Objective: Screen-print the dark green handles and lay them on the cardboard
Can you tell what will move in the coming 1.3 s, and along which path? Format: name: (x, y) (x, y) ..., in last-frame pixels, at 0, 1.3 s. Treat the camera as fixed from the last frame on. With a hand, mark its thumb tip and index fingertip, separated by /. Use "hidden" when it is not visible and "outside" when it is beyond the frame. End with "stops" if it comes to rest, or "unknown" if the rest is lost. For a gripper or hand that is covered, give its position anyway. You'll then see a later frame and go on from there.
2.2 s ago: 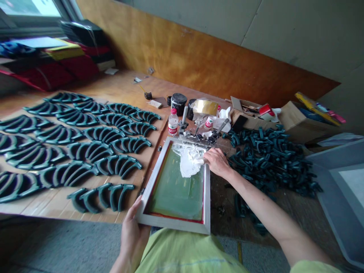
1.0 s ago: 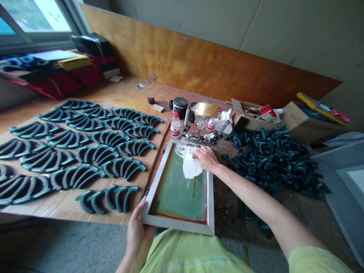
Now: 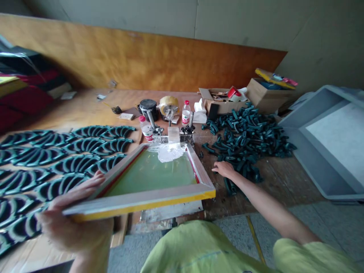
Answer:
screen-printing frame with green mesh: (156, 174) (171, 131)
left hand: (59, 203)/(93, 196) outside/(53, 164)
right hand: (213, 169)/(215, 169) (176, 172)/(172, 164)

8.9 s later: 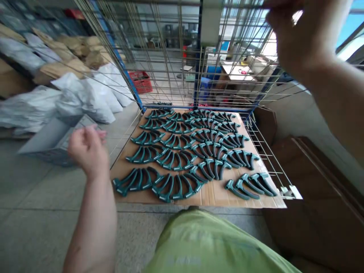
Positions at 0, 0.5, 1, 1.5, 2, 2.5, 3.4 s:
hinged wire rack shelf: hidden (194, 128) (194, 139) (195, 140) (195, 140) (195, 140) (192, 146)
left hand: (90, 130)/(94, 128) (175, 160)/(171, 151) (177, 176)/(172, 174) (177, 175)/(172, 173) (177, 175)/(172, 173) (177, 176)/(173, 175) (177, 186)/(175, 186)

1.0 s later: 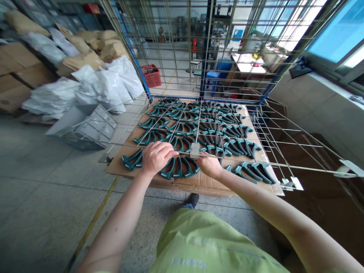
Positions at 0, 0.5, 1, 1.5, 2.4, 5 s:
hinged wire rack shelf: (197, 129) (198, 129) (199, 129) (199, 130) (196, 135) (250, 118)
left hand: (176, 152)/(173, 152) (177, 151)/(173, 150) (177, 151)/(172, 150) (176, 153)/(173, 152) (177, 165)/(175, 165) unknown
right hand: (198, 163)/(196, 162) (189, 166)/(187, 167) (189, 164)/(186, 164) (193, 163)/(191, 159) (220, 181)/(219, 174) outside/(358, 217)

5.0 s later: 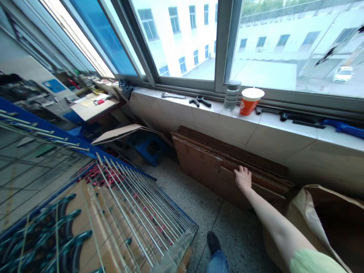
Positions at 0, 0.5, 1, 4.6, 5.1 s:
plain taped cardboard sheet: (222, 178) (219, 181) (212, 208) hidden hidden
right hand: (239, 176)/(236, 173) (233, 182)/(231, 175) (213, 195)/(215, 192) unknown

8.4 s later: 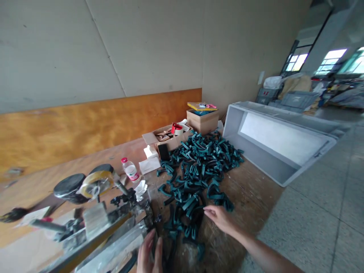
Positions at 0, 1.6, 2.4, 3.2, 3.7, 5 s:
pile of dark green handles: (196, 171) (202, 170) (204, 164) (208, 170) (203, 181) (190, 172)
right hand: (205, 211)/(203, 209) (197, 143)/(196, 146) (231, 140)/(229, 140) (229, 146)/(225, 148) (219, 147)/(216, 148) (209, 136)/(208, 134)

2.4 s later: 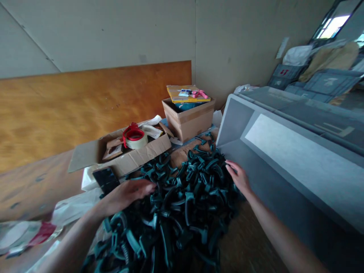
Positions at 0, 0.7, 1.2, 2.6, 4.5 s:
pile of dark green handles: (173, 209) (186, 200) (165, 241) (143, 223) (156, 210)
left hand: (161, 182)/(163, 180) (202, 158)/(201, 159) (177, 173)/(176, 182) (120, 191)/(126, 190) (154, 167)/(150, 164)
right hand: (226, 168)/(223, 164) (222, 170)/(216, 170) (202, 184)/(198, 177) (189, 152)/(188, 148) (158, 161)/(163, 154)

